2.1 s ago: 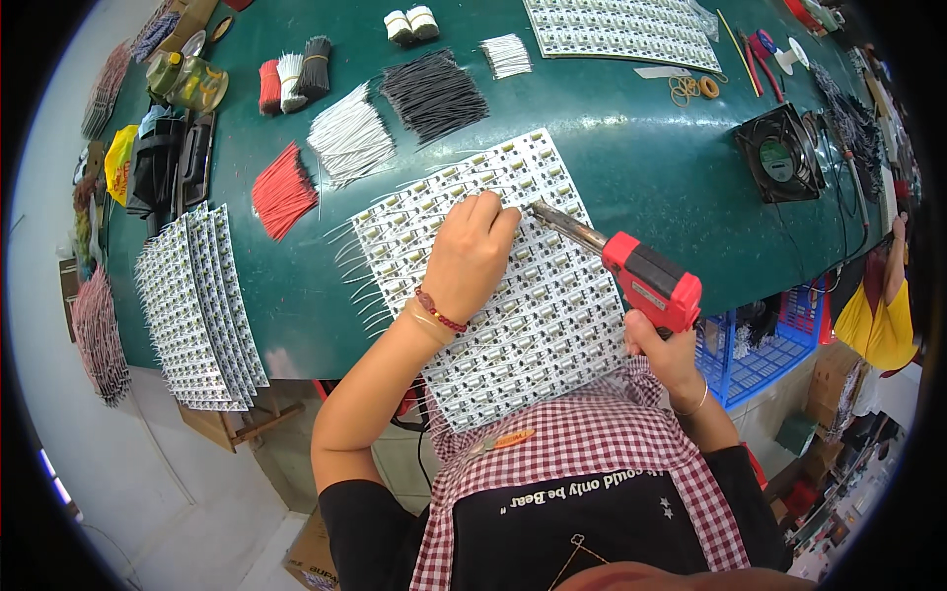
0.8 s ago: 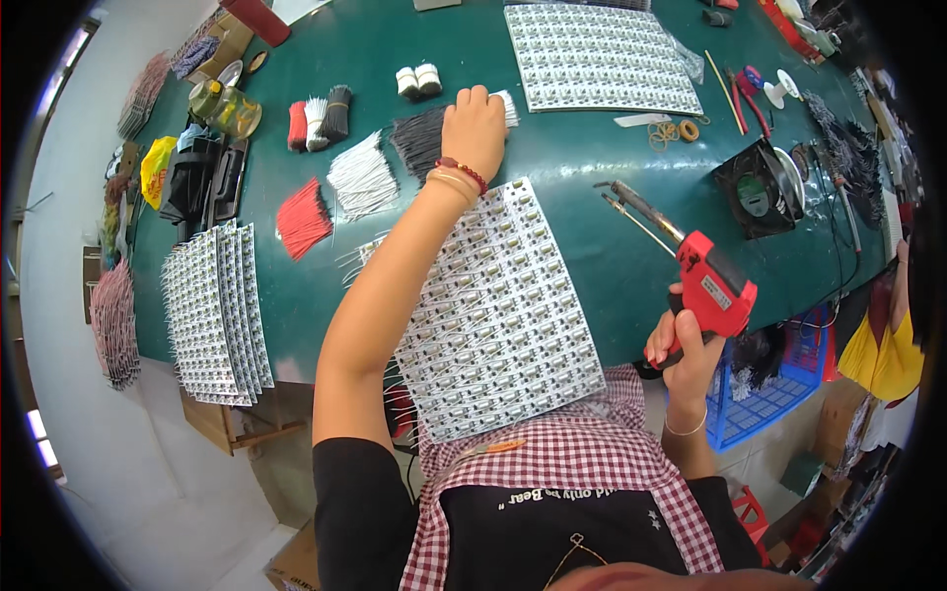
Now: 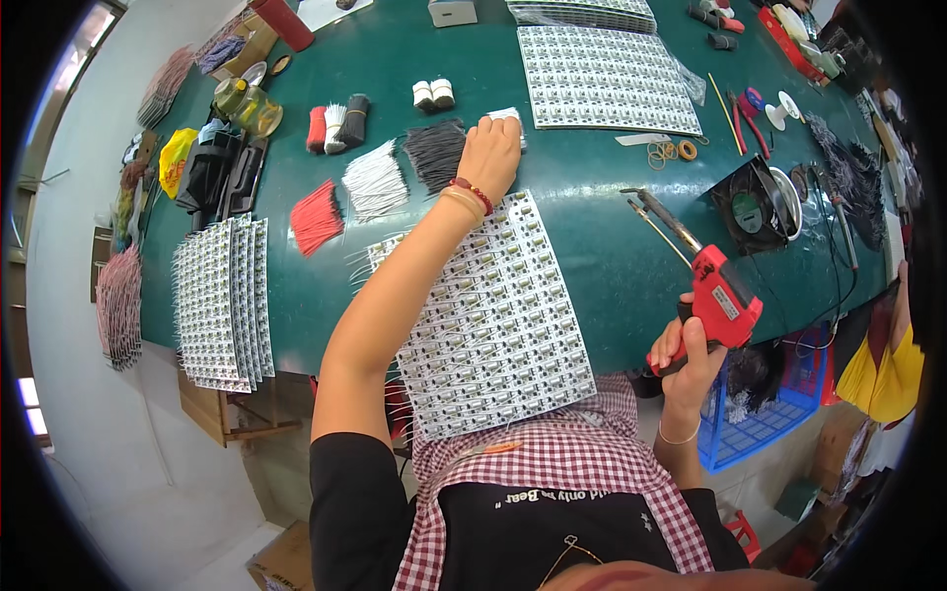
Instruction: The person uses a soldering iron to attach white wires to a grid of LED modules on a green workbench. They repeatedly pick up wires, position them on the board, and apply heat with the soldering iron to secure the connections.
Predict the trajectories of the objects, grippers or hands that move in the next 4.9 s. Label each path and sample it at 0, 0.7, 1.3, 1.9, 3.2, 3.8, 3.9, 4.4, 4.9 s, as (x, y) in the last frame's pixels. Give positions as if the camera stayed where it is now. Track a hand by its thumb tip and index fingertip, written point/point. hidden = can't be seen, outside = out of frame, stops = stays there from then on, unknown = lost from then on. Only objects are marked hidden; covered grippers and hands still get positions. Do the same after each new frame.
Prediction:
red soldering gun: (713, 281) (628, 259) (616, 279) (600, 291) (660, 286) (624, 311) (616, 312) (606, 317) (613, 320)
small bunch of short white wires: (500, 121) (585, 320) (582, 332) (574, 335) (502, 295) (493, 270) (493, 268) stops
left hand: (506, 144)/(512, 135) (579, 328)/(581, 329) (566, 346)/(567, 331) (560, 342)/(560, 336) (490, 307)/(494, 300) (480, 288)/(497, 271) (482, 289)/(499, 272) stops
right hand: (690, 318)/(687, 292) (589, 326)/(609, 283) (581, 340)/(596, 325) (575, 348)/(591, 321) (633, 339)/(634, 304) (612, 352)/(613, 346) (605, 354)/(607, 348) (592, 361)/(598, 355) (601, 359)/(600, 367)

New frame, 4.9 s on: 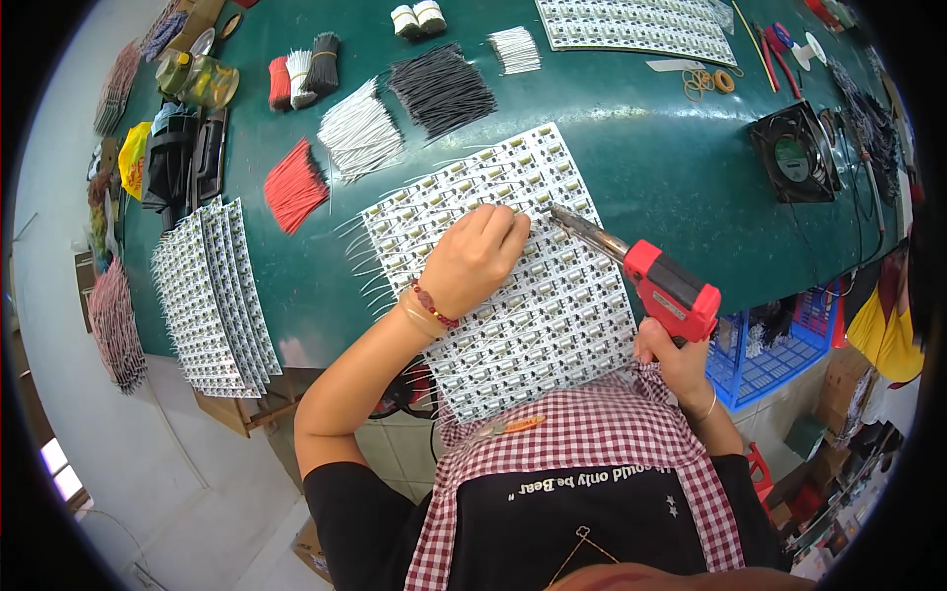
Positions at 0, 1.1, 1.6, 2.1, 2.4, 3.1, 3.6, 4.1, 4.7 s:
red soldering gun: (654, 273) (662, 281) (664, 261) (676, 260) (678, 260) (676, 269) (659, 278) (659, 283) (670, 289)
small bunch of short white wires: (518, 213) hidden hidden hidden hidden (515, 235) (522, 228) (524, 229) (528, 236)
left hand: (508, 240)/(525, 218) (510, 244)/(522, 220) (509, 241)/(519, 219) (489, 243)/(502, 221) (513, 254)/(521, 237) (509, 262)/(529, 239) (514, 259)/(531, 233) (516, 255)/(531, 232) (518, 259)/(534, 240)
right hand: (643, 319)/(642, 327) (643, 329)/(642, 329) (652, 305)/(648, 279) (662, 304)/(657, 275) (667, 302)/(657, 314) (669, 316)/(657, 285) (650, 323)/(649, 311) (642, 333)/(645, 316) (655, 333)/(652, 321)

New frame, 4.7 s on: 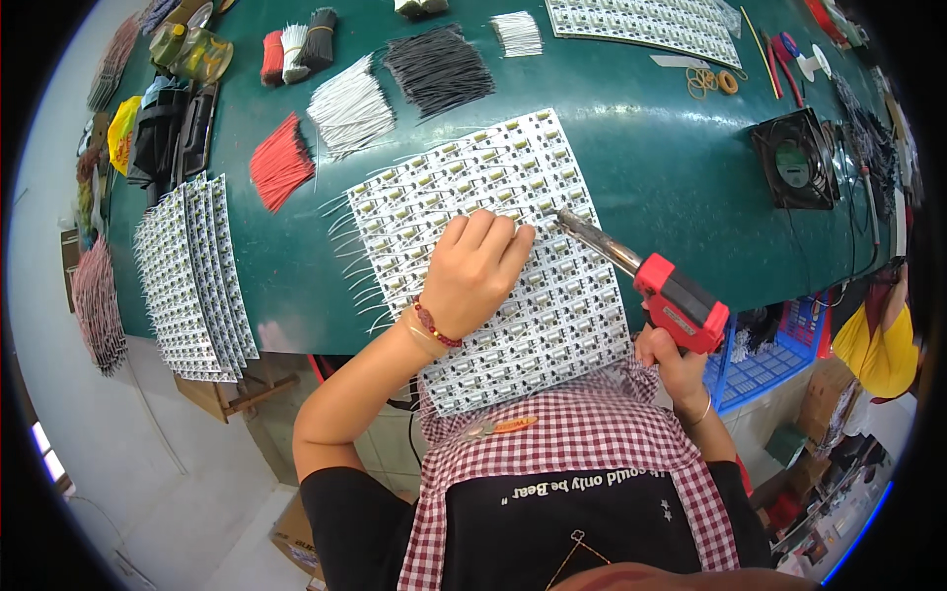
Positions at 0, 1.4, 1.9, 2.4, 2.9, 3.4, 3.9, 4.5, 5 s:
red soldering gun: (664, 287) (657, 300) (655, 304) (665, 312) (655, 320) (656, 323) (662, 323) (652, 326) (649, 325)
left hand: (509, 247)/(527, 228) (513, 258)/(530, 240) (515, 260)/(530, 240) (512, 264)/(530, 244) (513, 263)/(531, 246) (514, 263)/(532, 244) (497, 268)/(520, 248) (520, 279)/(539, 256) (522, 283)/(539, 256)
right hand: (647, 331)/(644, 319) (641, 345)/(639, 340) (634, 351)/(634, 341) (639, 361)/(638, 351) (632, 366)/(633, 346) (632, 368)/(631, 352) (637, 370)/(634, 361) (630, 373)/(630, 352) (629, 374)/(628, 350)

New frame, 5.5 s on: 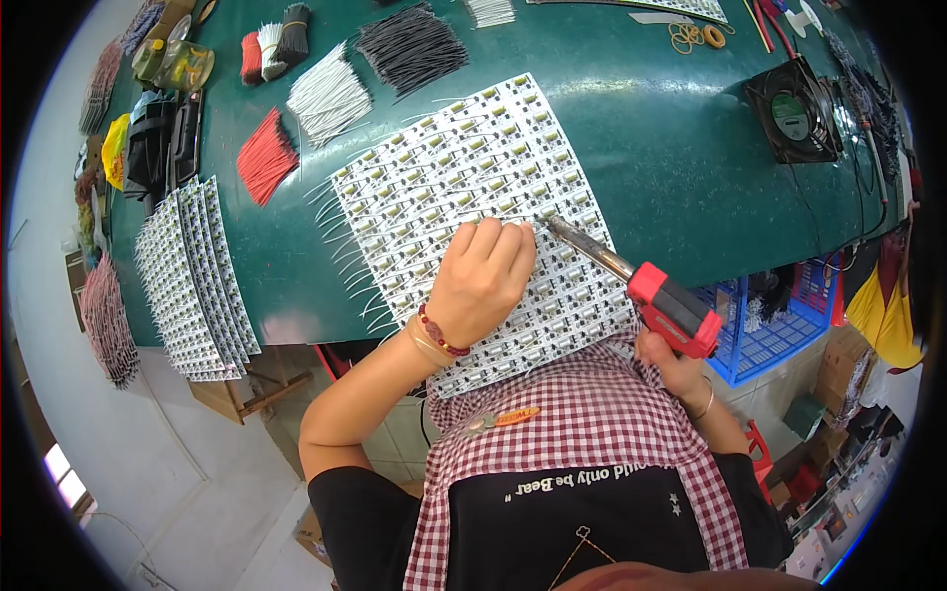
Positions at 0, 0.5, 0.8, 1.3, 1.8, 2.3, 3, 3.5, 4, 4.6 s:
red soldering gun: (658, 295) (676, 288) (677, 290) (665, 304) (666, 307) (670, 307) (667, 281) (632, 255) (603, 253) (579, 274)
small bunch of short white wires: hidden hidden hidden (521, 234) hidden hidden (521, 257) (595, 310) (576, 304) hidden
left hand: (514, 253)/(527, 224) (514, 253)/(528, 226) (492, 268)/(509, 237) (510, 259)/(531, 237) (510, 257)/(532, 232) (513, 255)/(532, 233) (504, 281)/(529, 262) (577, 312)/(592, 299) (565, 305)/(570, 299) (563, 304)/(562, 303)
right hand: (638, 342)/(635, 320) (652, 334)/(647, 328) (653, 337)/(650, 329) (643, 354)/(641, 337) (639, 356)/(637, 335) (642, 358)/(639, 343) (651, 327)/(644, 333) (591, 320)/(602, 293) (589, 317)/(601, 282) (586, 327)/(606, 271)

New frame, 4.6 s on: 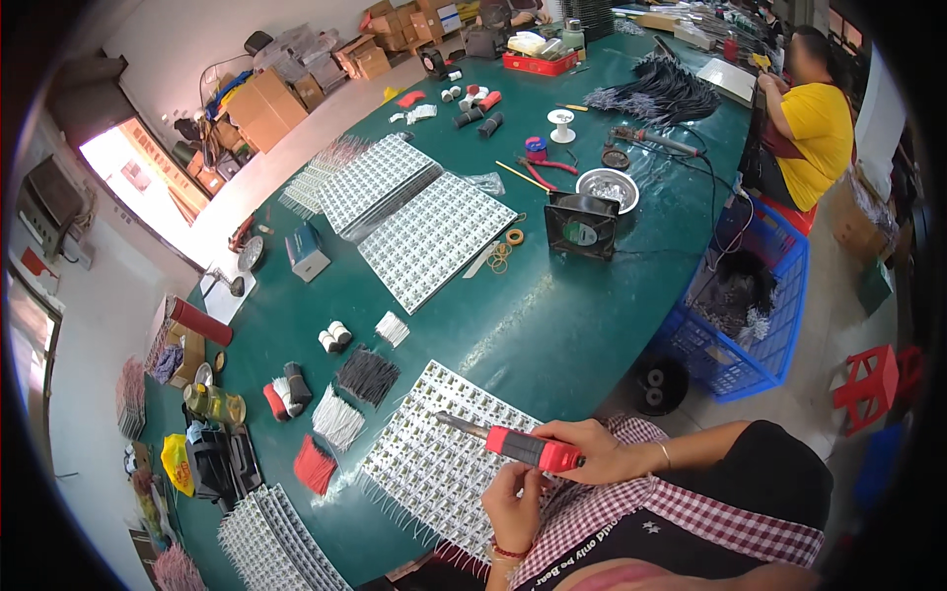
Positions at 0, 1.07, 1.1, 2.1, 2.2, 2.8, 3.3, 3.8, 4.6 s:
red soldering gun: (515, 445) (527, 460) (530, 459) (543, 438) (544, 434) (551, 422) (543, 424) (594, 373) (590, 371)
left hand: (534, 468)/(534, 468) (547, 480)/(543, 480) (547, 480)/(544, 481) (561, 476)/(557, 472) (561, 476)/(558, 472) (559, 462)/(558, 459) (539, 469)/(536, 466) (493, 470)/(490, 468) (488, 471)/(487, 467)
right hand: (546, 469)/(528, 433) (561, 480)/(537, 446) (562, 480)/(538, 446) (565, 472)/(557, 458) (565, 472)/(557, 456) (561, 456)/(554, 430) (558, 462)/(554, 446) (613, 401)/(593, 403) (612, 398)/(590, 402)

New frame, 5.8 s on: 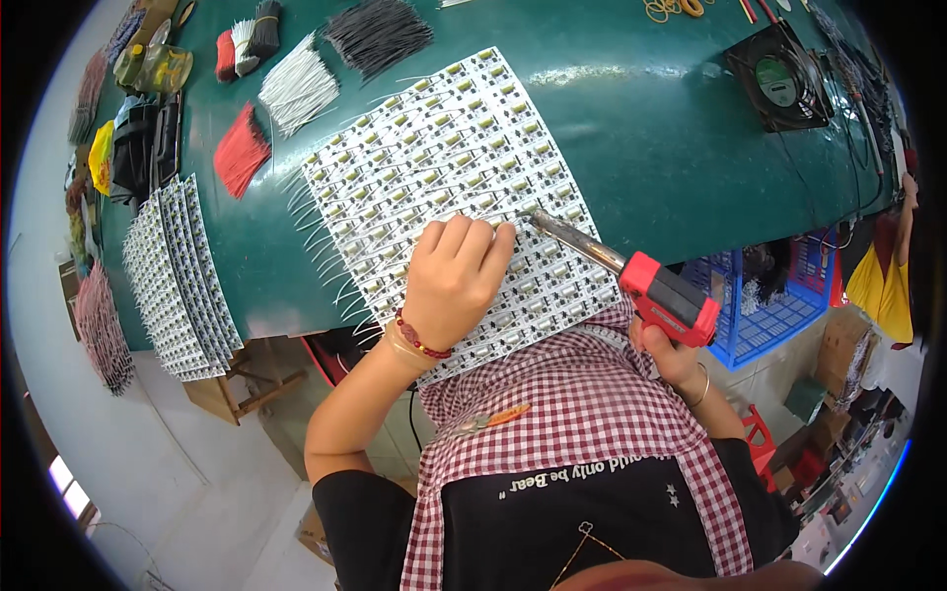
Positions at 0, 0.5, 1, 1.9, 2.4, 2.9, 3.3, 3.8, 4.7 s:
red soldering gun: (653, 287) (676, 289) (670, 300) (665, 311) (660, 315) (663, 313) (667, 322) (655, 328) (670, 330)
left hand: (490, 251)/(508, 226) (495, 248)/(510, 225) (489, 257)/(510, 236) (488, 249)/(504, 231) (503, 259)/(518, 243) (507, 259)/(518, 242) (495, 278)/(511, 253) (498, 268)/(520, 250) (496, 266)/(511, 249)
right hand: (636, 331)/(632, 322) (647, 333)/(641, 315) (643, 343)/(638, 330) (636, 353)/(631, 348) (630, 355)/(627, 347) (632, 354)/(628, 346) (636, 362)/(632, 358) (626, 370)/(628, 363) (637, 369)/(637, 370)

